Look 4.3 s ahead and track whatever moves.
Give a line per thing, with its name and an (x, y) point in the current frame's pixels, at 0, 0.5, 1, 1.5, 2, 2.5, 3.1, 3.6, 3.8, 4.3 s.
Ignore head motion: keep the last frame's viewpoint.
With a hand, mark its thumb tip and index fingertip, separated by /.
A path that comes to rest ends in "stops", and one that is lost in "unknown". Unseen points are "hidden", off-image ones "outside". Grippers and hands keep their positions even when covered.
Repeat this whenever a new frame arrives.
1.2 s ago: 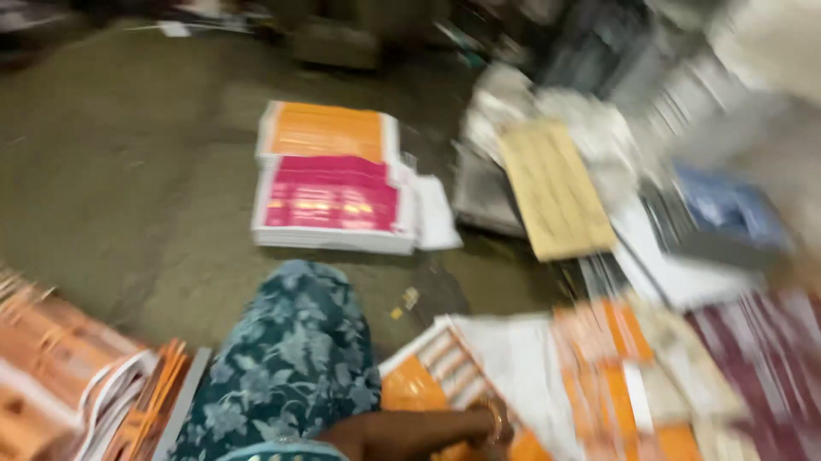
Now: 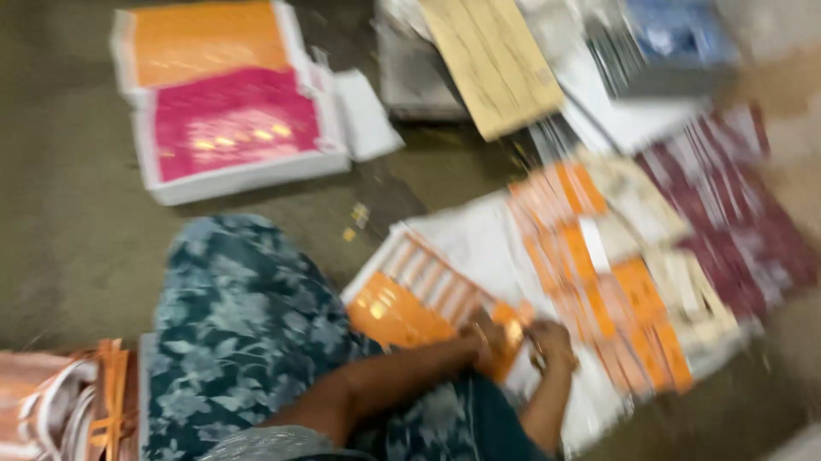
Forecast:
small bundle of orange die-cut cards: (508, 328) (508, 328) (508, 328) (530, 337) (517, 342) (516, 340) (512, 343) (513, 344) (505, 347) (592, 366)
left hand: (459, 275)/(454, 272) (508, 343)/(499, 344) (523, 316)/(504, 322) (531, 297)/(518, 331) (515, 301)/(505, 330) (534, 336)/(532, 334) (527, 329)/(519, 322) (514, 309)/(515, 323) (512, 322)/(515, 333) (507, 329)/(505, 336)
right hand: (526, 328)/(532, 331) (529, 351)/(534, 352) (548, 332)/(555, 346) (579, 321)/(550, 337) (572, 322)/(549, 335) (573, 325)/(546, 337) (546, 326)/(549, 329) (514, 337)/(534, 334) (498, 349)/(510, 340) (609, 371)/(600, 380)

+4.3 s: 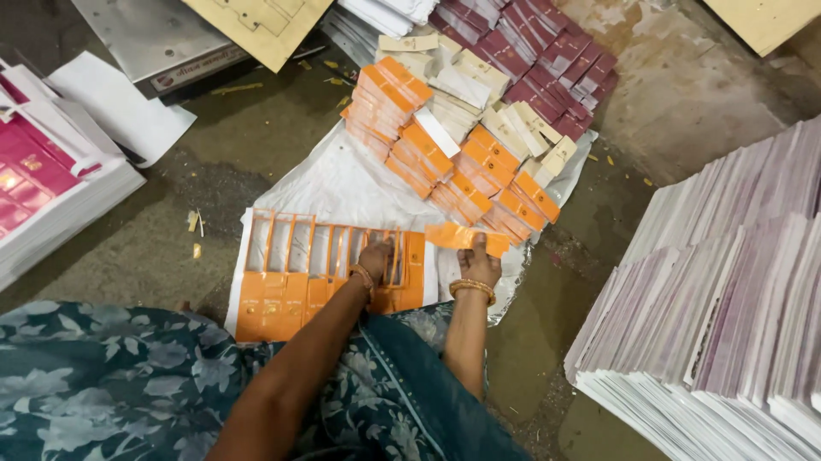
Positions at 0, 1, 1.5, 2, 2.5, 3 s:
small bundle of orange die-cut cards: (467, 239) (403, 239) (367, 219) (372, 224) (476, 200) (466, 198)
left hand: (391, 246)/(394, 252) (404, 222)/(409, 217) (371, 191)/(376, 203) (378, 193)/(375, 208) (393, 244)/(393, 242) (418, 271)/(401, 267)
right hand: (482, 234)/(480, 245) (393, 249)/(391, 230) (384, 250)/(382, 241) (394, 238)/(384, 230) (488, 217)/(494, 211) (482, 209)/(480, 217)

